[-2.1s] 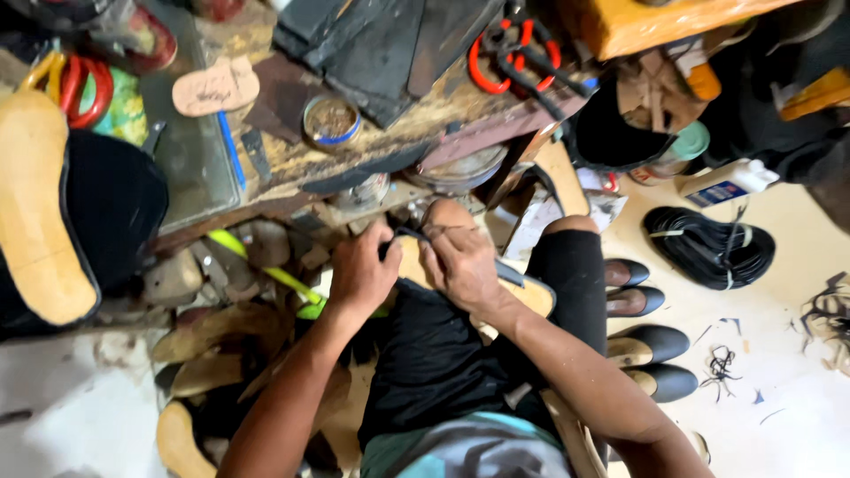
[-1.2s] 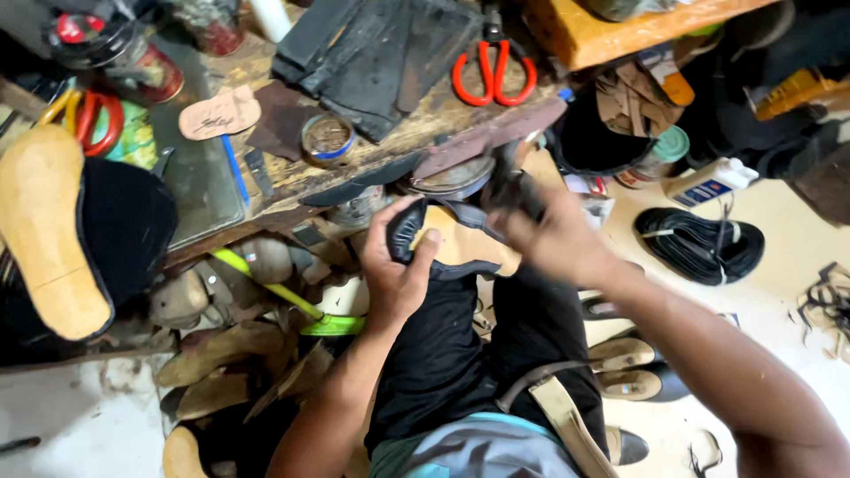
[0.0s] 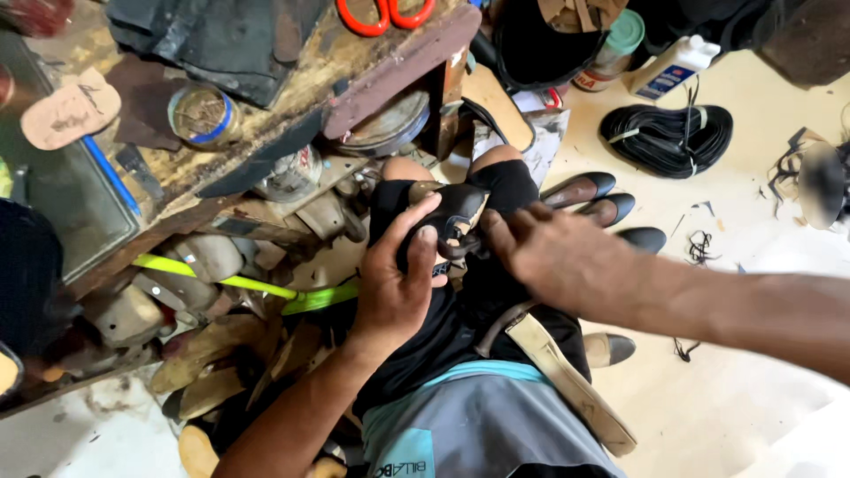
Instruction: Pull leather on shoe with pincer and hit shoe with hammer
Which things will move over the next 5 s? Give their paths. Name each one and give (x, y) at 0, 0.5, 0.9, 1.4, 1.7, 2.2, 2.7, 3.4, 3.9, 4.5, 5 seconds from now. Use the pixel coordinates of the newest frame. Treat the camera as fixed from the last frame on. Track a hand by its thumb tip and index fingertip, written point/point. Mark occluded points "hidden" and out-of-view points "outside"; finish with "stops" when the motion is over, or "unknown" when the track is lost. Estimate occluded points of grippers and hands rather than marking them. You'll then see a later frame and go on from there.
black leather shoe on wooden last: (444, 219) (450, 214) (448, 211) (459, 215) (459, 215) (456, 216) (454, 215) (447, 221) (438, 230) (417, 239) (434, 229)
dark metal pincers: (475, 247) (476, 237) (471, 242) (478, 242) (471, 260) (464, 262) (461, 264) (454, 270) (443, 278) (421, 278) (435, 268)
left hand: (432, 229)/(441, 197) (426, 222)/(428, 178) (427, 228)/(413, 172) (428, 231)/(420, 179) (433, 235)/(417, 181) (428, 239)/(423, 193) (421, 242)/(421, 203) (413, 243)/(413, 208) (397, 260)/(399, 229) (376, 258)/(380, 237) (393, 247)/(395, 224)
right hand: (520, 237)/(488, 202) (518, 240)/(494, 216) (508, 236)/(481, 208) (503, 244)/(484, 219) (495, 263)/(474, 232) (486, 266)/(469, 233) (493, 265)/(473, 237) (476, 271)/(465, 246) (465, 293)/(463, 264) (445, 283)/(441, 258) (458, 277)/(452, 254)

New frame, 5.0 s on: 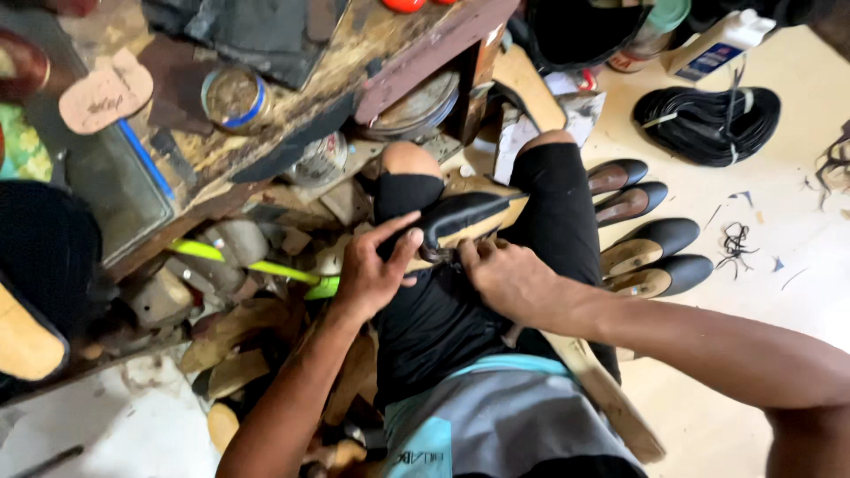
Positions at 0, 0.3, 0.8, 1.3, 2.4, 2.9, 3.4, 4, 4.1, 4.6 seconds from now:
black leather shoe on wooden last: (458, 220) (472, 221) (478, 217) (492, 224) (499, 219) (502, 217) (506, 213) (458, 239) (451, 242) (453, 249)
dark metal pincers: (457, 260) (469, 261) (478, 256) (513, 258) (493, 264) (525, 248) (491, 252) (475, 173) (472, 155) (446, 24)
left hand: (418, 238)/(419, 215) (431, 234)/(419, 200) (439, 231)/(438, 211) (443, 234)/(446, 219) (454, 220)/(456, 206) (462, 224)/(466, 213) (469, 215)/(469, 200) (430, 271)/(424, 235) (423, 275)/(406, 245) (444, 271)/(440, 241)
right hand: (480, 269)/(475, 246) (485, 276)/(479, 257) (492, 285)/(488, 277) (484, 275)/(513, 301) (494, 290)/(493, 276) (499, 266)/(517, 284) (493, 283)/(496, 276) (447, 27)/outside (447, 56)/(419, 17) (590, 377)/(608, 370)

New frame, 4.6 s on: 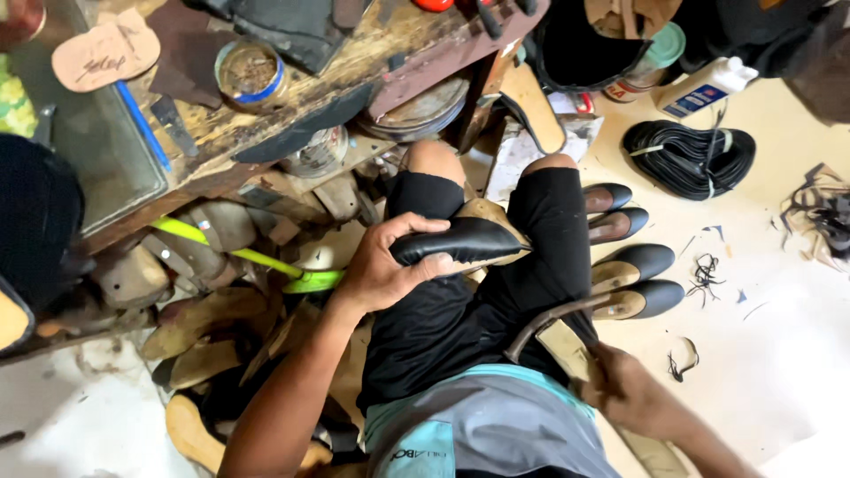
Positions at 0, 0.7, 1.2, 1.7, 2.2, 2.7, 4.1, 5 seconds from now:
wooden-handled hammer: (579, 362) (557, 242) (555, 260) (574, 235) (565, 258) (507, 267) (548, 239) (481, 248)
left hand: (450, 262)/(446, 233) (439, 266)/(437, 230) (438, 257)/(438, 225) (435, 245)/(436, 213) (422, 219)/(436, 201) (407, 199)/(423, 187) (438, 262)/(432, 199) (426, 258)/(406, 219)
right hand: (574, 383)/(591, 377) (547, 284)/(547, 240) (565, 265)/(577, 209) (561, 280)/(568, 236) (532, 273)/(547, 255) (493, 271)/(501, 266) (539, 278)/(545, 261) (471, 273)/(488, 268)

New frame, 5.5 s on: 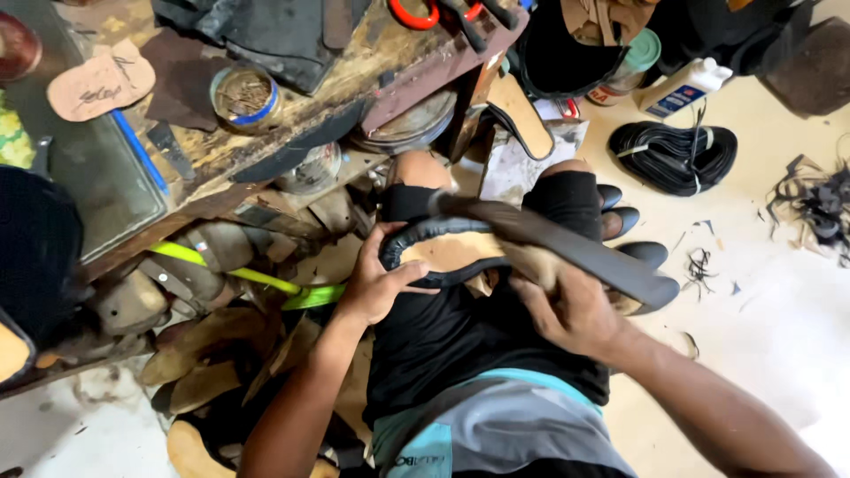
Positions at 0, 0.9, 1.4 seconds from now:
wooden-handled hammer: (539, 266) (475, 270) (510, 244)
left hand: (439, 267)/(413, 226) (427, 249)/(400, 230) (423, 248)/(395, 228)
right hand: (506, 277)/(517, 281) (485, 281)/(483, 280) (514, 290)/(500, 262)

